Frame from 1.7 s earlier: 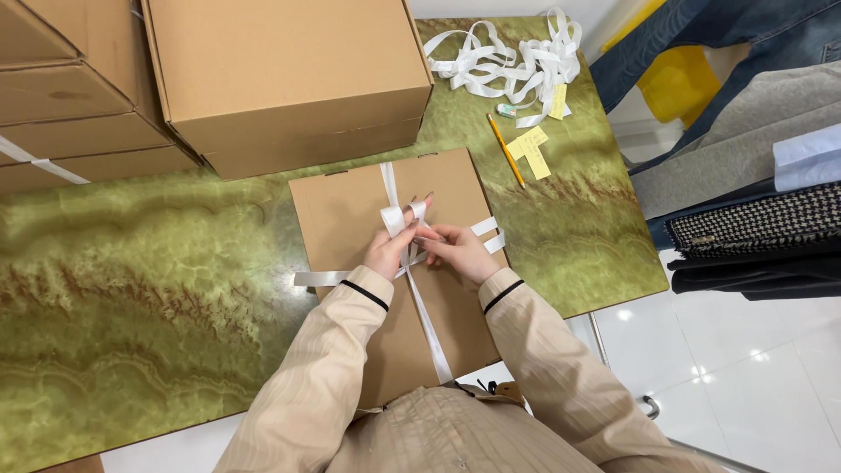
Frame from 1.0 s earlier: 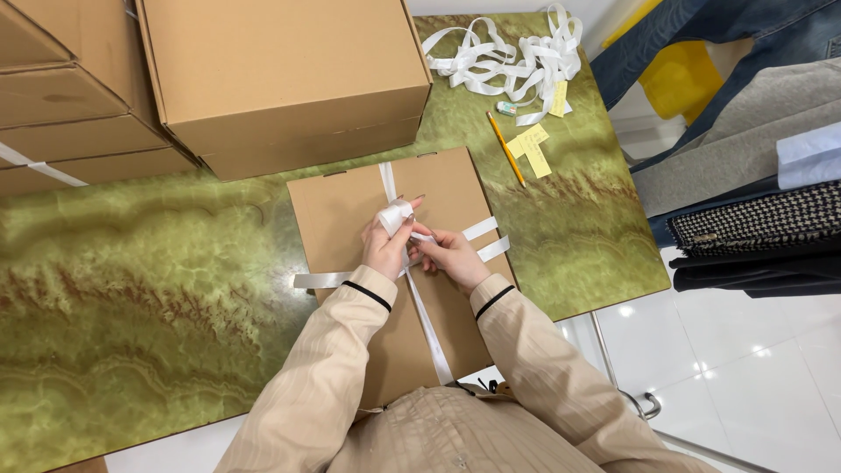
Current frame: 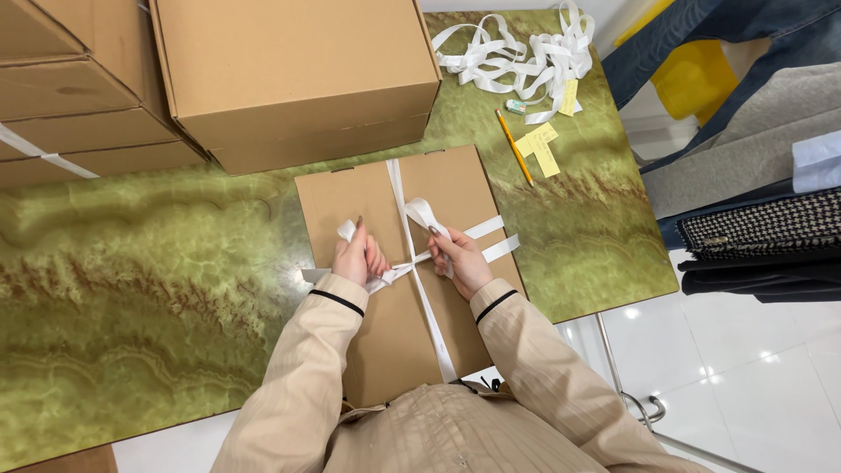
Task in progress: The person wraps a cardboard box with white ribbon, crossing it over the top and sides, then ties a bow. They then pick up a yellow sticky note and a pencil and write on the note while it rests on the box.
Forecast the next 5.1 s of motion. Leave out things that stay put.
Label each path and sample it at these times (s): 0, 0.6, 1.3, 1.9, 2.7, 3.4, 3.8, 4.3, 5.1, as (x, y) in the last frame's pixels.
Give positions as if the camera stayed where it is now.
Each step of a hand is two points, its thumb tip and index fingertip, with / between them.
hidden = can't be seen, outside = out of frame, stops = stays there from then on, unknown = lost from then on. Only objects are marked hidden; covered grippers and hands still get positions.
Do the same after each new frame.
left hand: (361, 217)/(369, 263) (388, 224)/(411, 252) (415, 237)/(409, 237) (405, 251)/(391, 255) (403, 248)/(408, 232) (410, 251)/(409, 251) (411, 253)/(411, 259) (413, 250)/(415, 256) (360, 242)/(361, 251)
right hand: (435, 232)/(429, 244) (431, 235)/(424, 245) (415, 252)/(415, 250) (415, 241)/(411, 239) (418, 241)/(416, 246) (422, 234)/(418, 232) (445, 205)/(439, 175) (412, 269)/(413, 268) (478, 282)/(480, 293)

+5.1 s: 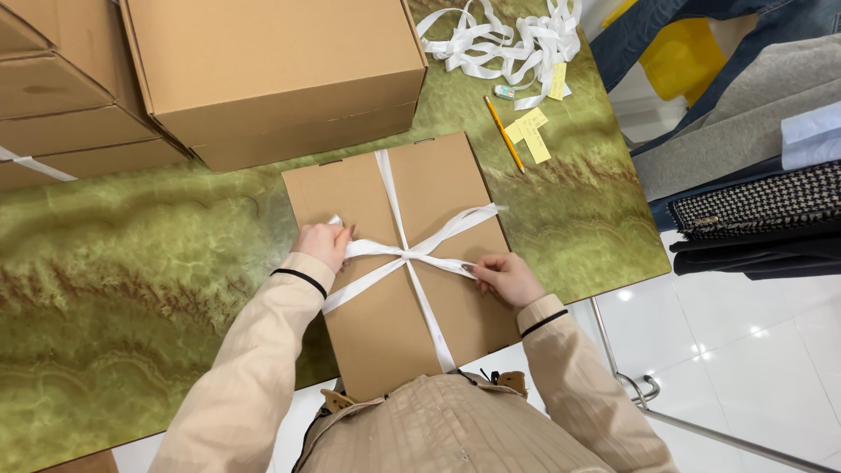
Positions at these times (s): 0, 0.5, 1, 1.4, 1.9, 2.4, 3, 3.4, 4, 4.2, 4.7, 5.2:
flat cardboard box: (402, 260) (402, 260) (402, 260) (402, 260) (402, 260) (408, 262) (439, 255) (438, 244) (421, 243) (411, 241) (386, 224) (374, 224)
white ribbon length: (406, 254) (406, 255) (407, 254) (407, 256) (407, 255) (407, 255) (436, 247) (426, 227) (422, 226) (410, 222) (391, 205) (380, 209)
left hand: (351, 236)/(352, 245) (349, 235)/(348, 252) (364, 206)/(356, 184) (336, 222)/(335, 208) (303, 273)/(294, 264) (323, 296)/(311, 288) (359, 234)/(340, 236) (375, 177)/(349, 168) (344, 260)/(296, 271) (307, 230)/(272, 239) (305, 187)/(260, 180) (403, 181)/(377, 151)
right hand: (472, 271)/(474, 282) (477, 275)/(480, 287) (474, 273)/(477, 286) (479, 263)/(478, 267) (481, 228)/(475, 215) (480, 201)/(495, 180) (510, 248)/(532, 238) (506, 292)/(513, 284) (506, 193)/(518, 183) (500, 212)/(518, 211) (479, 218)/(496, 228) (530, 184)/(536, 181)

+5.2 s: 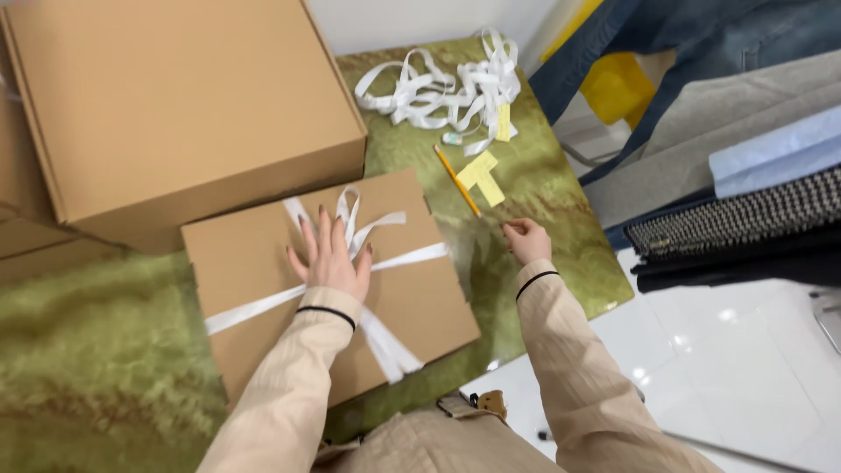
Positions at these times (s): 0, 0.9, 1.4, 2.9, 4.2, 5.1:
yellow sticky note: (488, 185) (499, 185) (513, 178) (410, 216) (400, 223) (399, 222)
yellow pencil: (457, 181) (457, 181) (457, 181) (470, 179) (461, 204) (452, 203)
left hand: (368, 250)/(340, 222) (383, 242)/(363, 214) (361, 243)/(345, 210) (411, 263)/(404, 236) stops
right hand: (503, 229)/(508, 225) (503, 204)/(511, 201) (521, 200)/(526, 186) (484, 213)/(491, 207) (408, 197)/(407, 212) (400, 208)/(416, 224)

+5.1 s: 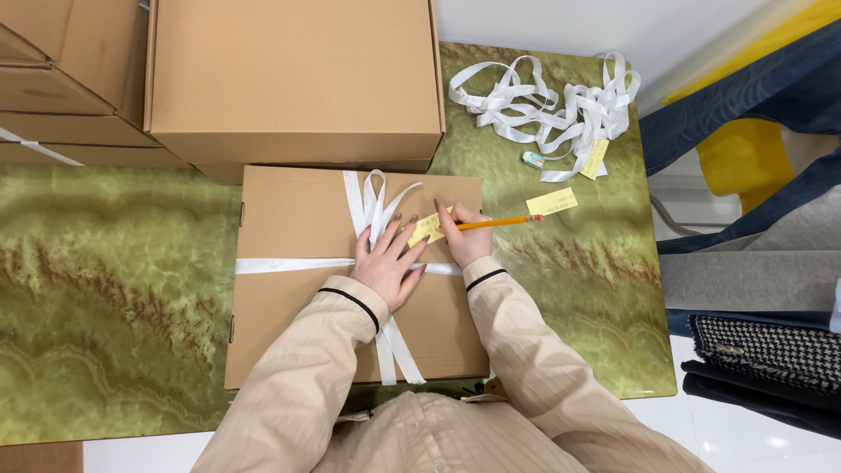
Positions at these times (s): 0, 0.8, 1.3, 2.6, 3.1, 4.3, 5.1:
right hand: (438, 211)/(449, 232) (441, 209)/(450, 230) (442, 206)/(451, 229) (449, 205)/(456, 228) (446, 206)/(455, 227) (451, 203)/(459, 225) (457, 203)/(461, 224)

